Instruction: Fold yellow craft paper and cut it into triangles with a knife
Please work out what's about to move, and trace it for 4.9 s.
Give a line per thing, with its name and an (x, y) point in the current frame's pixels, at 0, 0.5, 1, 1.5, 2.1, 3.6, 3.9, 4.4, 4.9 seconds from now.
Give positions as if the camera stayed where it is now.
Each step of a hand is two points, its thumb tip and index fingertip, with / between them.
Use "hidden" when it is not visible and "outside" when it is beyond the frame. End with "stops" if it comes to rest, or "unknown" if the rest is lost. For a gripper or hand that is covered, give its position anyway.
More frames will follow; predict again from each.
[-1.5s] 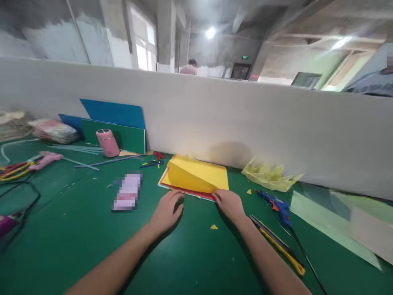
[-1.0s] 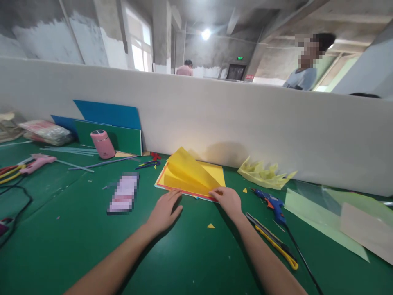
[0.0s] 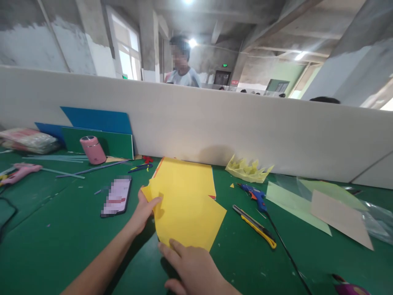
yellow craft paper sheet: (185, 220) (172, 236) (181, 242) (180, 245) (186, 234) (190, 233) (190, 212) (198, 220) (202, 223)
left hand: (161, 196)/(149, 186) (151, 207)/(153, 186) (166, 208)/(166, 192) (165, 200)/(163, 199) (161, 194)/(158, 194) (173, 215)/(168, 214) (173, 206)/(167, 205) (182, 217)/(173, 213) (187, 224)/(178, 213)
right hand: (166, 291)/(158, 246) (221, 224)/(209, 209) (215, 260)/(201, 236) outside/(193, 261) (223, 230)/(219, 212) (221, 221)/(217, 219) (234, 215)/(232, 204) (215, 217)/(218, 205) (210, 225)/(218, 203)

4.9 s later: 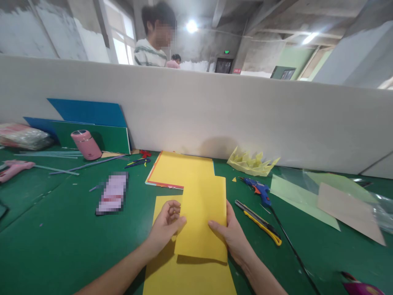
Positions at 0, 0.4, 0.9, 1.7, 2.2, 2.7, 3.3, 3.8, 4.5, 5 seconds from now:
yellow craft paper sheet: (203, 217) (201, 218) (199, 223) (194, 224) (193, 225) (193, 225) (193, 223) stops
left hand: (188, 219)/(179, 207) (185, 213)/(178, 210) (183, 215)/(183, 210) (176, 216)/(180, 209) (176, 217)/(180, 215) (176, 216)/(180, 220) (175, 220)/(186, 218) (192, 232)/(193, 227) (190, 234)/(194, 224) (188, 230)/(191, 223)
right hand: (211, 219)/(220, 196) (208, 221)/(218, 199) (208, 219)/(225, 195) (200, 234)/(194, 219) (200, 235)/(193, 218) (200, 235)/(193, 217) (199, 233)/(193, 216) (200, 245)/(202, 221) (203, 213)/(207, 199) (198, 210)/(206, 193)

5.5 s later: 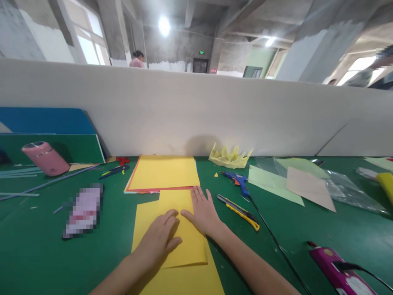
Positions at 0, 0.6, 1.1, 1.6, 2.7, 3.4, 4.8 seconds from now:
yellow craft paper sheet: (181, 226) (181, 226) (178, 233) (177, 237) (173, 241) (167, 230) (164, 223)
yellow utility knife: (239, 212) (239, 212) (239, 212) (239, 212) (239, 212) (239, 212) (219, 208)
left hand: (175, 237)/(179, 228) (179, 236)/(179, 226) (184, 233)/(188, 226) (190, 229)/(195, 214) (183, 196)/(183, 195) (172, 187)/(178, 186) (180, 245)/(186, 238)
right hand: (180, 207)/(191, 189) (187, 242)/(193, 216) (188, 250)/(188, 221) (191, 262)/(190, 232) (199, 267)/(192, 247) (200, 266)/(188, 254) (228, 216)/(223, 219)

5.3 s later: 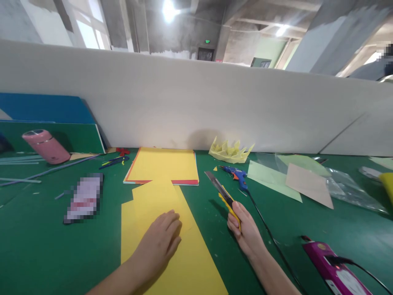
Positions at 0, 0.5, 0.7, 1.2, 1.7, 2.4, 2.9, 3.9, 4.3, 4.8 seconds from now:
yellow craft paper sheet: (161, 212) (161, 212) (161, 212) (161, 212) (161, 212) (163, 212) (164, 208) (161, 209) (162, 214) (167, 225)
yellow utility knife: (225, 198) (224, 202) (224, 200) (229, 197) (232, 216) (214, 238) (227, 202) (210, 229) (215, 234) (215, 238)
left hand: (178, 235)/(183, 229) (177, 234)/(182, 227) (178, 236)/(182, 220) (175, 235)/(173, 230) (166, 243)/(171, 233) (148, 262)/(159, 242) (152, 228)/(163, 225) (164, 233)/(164, 222) (179, 212)/(183, 202) (181, 215)/(183, 207)
right hand: (234, 201)/(235, 213) (229, 206)/(224, 204) (230, 205)/(223, 202) (234, 203)/(232, 211) (225, 219)/(222, 211) (222, 244)/(214, 233) (233, 208)/(224, 203) (225, 235)/(209, 223) (221, 243)/(204, 227) (221, 246)/(203, 231)

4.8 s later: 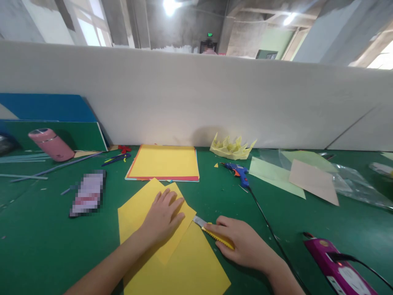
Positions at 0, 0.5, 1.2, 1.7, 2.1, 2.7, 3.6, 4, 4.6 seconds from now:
yellow craft paper sheet: (167, 220) (168, 220) (167, 219) (168, 221) (168, 220) (169, 220) (170, 223) (172, 232) (173, 232)
yellow craft paper sheet: (177, 258) (171, 269) stops
yellow utility knife: (214, 233) (214, 227) (217, 223) (213, 218) (213, 218) (211, 214) (201, 207) (205, 215) (204, 214)
left hand: (181, 211)/(183, 203) (183, 215)/(183, 198) (183, 214)/(181, 193) (183, 214)/(177, 193) unknown
right hand: (220, 240)/(202, 226) (219, 235)/(206, 222) (224, 227)/(210, 219) (216, 222)/(204, 216) (217, 221)/(206, 214) (215, 218)/(203, 211) (204, 212)/(195, 207) (210, 219)/(198, 214) (210, 219)/(198, 213)

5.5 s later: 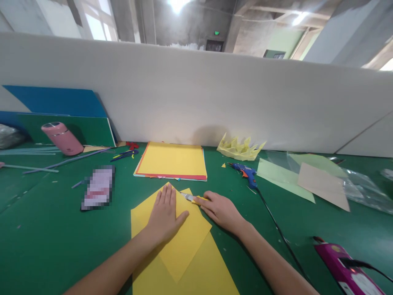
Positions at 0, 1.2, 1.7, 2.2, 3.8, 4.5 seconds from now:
yellow craft paper sheet: (180, 229) (180, 229) (182, 231) (180, 232) (167, 213) (163, 211)
yellow craft paper sheet: (191, 272) (191, 272) (191, 272) (191, 272) (238, 216) (207, 211)
yellow utility knife: (200, 202) (193, 192) (216, 191) (220, 193) (220, 193) hidden
left hand: (186, 210)/(175, 189) (186, 209)/(174, 189) (178, 203)/(169, 185) (179, 204)/(172, 181) (154, 185)/(154, 176) (182, 196)/(187, 200)
right hand: (202, 207)/(193, 199) (195, 197)/(187, 191) (219, 195)/(214, 183) (198, 217)/(186, 202) (253, 184)/(252, 170) (234, 191)/(232, 180)

